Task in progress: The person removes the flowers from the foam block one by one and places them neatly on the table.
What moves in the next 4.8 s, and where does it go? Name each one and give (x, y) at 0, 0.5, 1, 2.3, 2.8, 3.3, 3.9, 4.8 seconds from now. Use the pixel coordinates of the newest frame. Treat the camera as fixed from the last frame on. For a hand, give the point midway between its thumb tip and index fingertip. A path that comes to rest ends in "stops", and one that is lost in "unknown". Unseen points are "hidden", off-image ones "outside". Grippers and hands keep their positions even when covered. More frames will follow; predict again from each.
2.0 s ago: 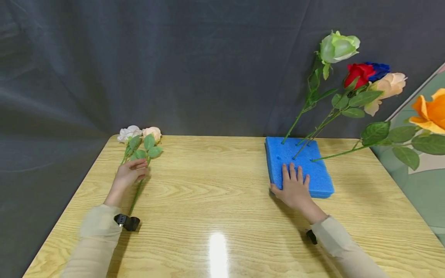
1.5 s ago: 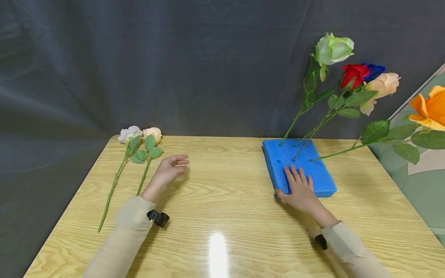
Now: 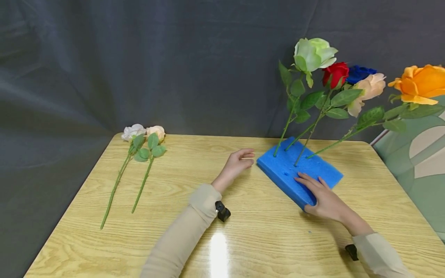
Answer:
light green rose: (300, 95) (300, 96) (304, 99) (298, 111) (272, 117) (268, 120) (269, 121) (264, 120)
left hand: (259, 155) (268, 156) (280, 157) (290, 155) (288, 155) stops
right hand: (304, 192) (311, 193) (322, 190) (313, 181) (314, 182) (313, 182) (312, 178) unknown

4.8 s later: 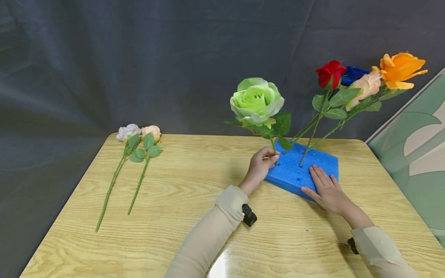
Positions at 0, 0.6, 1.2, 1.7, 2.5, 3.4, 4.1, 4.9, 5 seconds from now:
light green rose: (263, 120) (254, 118) (248, 115) (243, 115) (242, 115) (225, 95) (224, 105) (214, 109) (212, 110)
left hand: (285, 155) (283, 153) (280, 152) (279, 150) (278, 149) (276, 135) (268, 140) (243, 143) (239, 143)

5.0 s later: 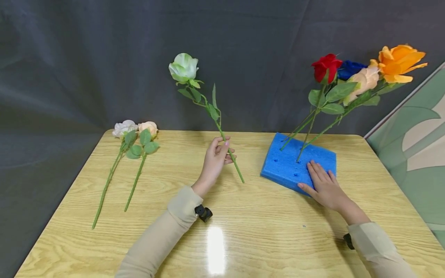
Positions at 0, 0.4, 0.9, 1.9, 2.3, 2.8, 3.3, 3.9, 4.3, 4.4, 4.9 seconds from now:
light green rose: (207, 107) (200, 109) (191, 119) (176, 138) (174, 150) (170, 155) (167, 160) (168, 164) stops
left hand: (235, 140) (222, 145) (203, 152) (182, 166) (177, 173) (172, 175) (167, 179) (168, 180) (168, 175) (170, 174) (177, 169)

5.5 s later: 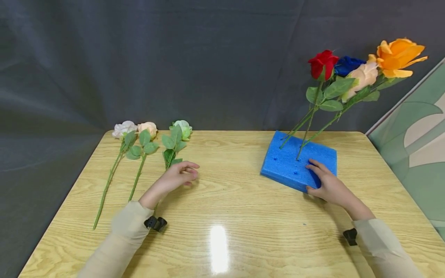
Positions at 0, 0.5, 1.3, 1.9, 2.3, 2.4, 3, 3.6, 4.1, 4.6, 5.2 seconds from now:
large peach rose: (330, 99) (330, 99) (330, 99) (330, 99) (330, 99) (330, 99) (330, 99) (330, 99) (303, 106) (274, 106) (265, 107)
left hand: (203, 171) (233, 169) (264, 155) (280, 156) (283, 155) (283, 154) (287, 154) (291, 152) (290, 151) (286, 151) (285, 151)
right hand: (310, 177) (312, 178) (317, 180) (323, 179) (323, 176) (323, 174) stops

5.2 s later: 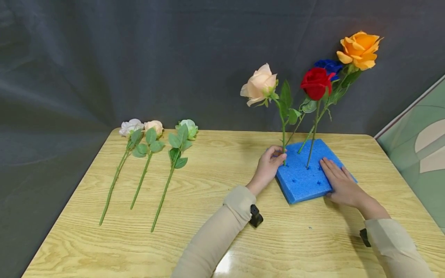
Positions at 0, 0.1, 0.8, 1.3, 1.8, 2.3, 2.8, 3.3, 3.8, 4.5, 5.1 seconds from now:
large peach rose: (278, 108) (277, 108) (267, 107) (265, 108) (260, 109) (254, 119) (247, 138) (239, 149) (230, 151) (215, 155) (204, 158)
left hand: (292, 153) (291, 153) (286, 147) (280, 144) (274, 145) (265, 154) (254, 165) (245, 172) (235, 173) (219, 175) (207, 175)

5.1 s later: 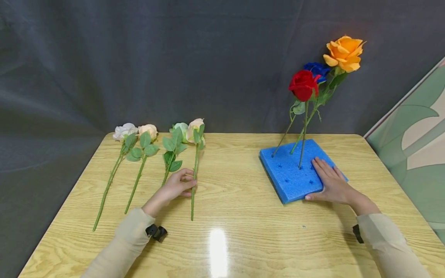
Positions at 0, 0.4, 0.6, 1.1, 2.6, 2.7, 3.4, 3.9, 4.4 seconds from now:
left hand: (201, 177) (196, 177) (196, 178) (195, 180) (193, 179) (193, 177) (231, 148) (265, 144) (286, 148)

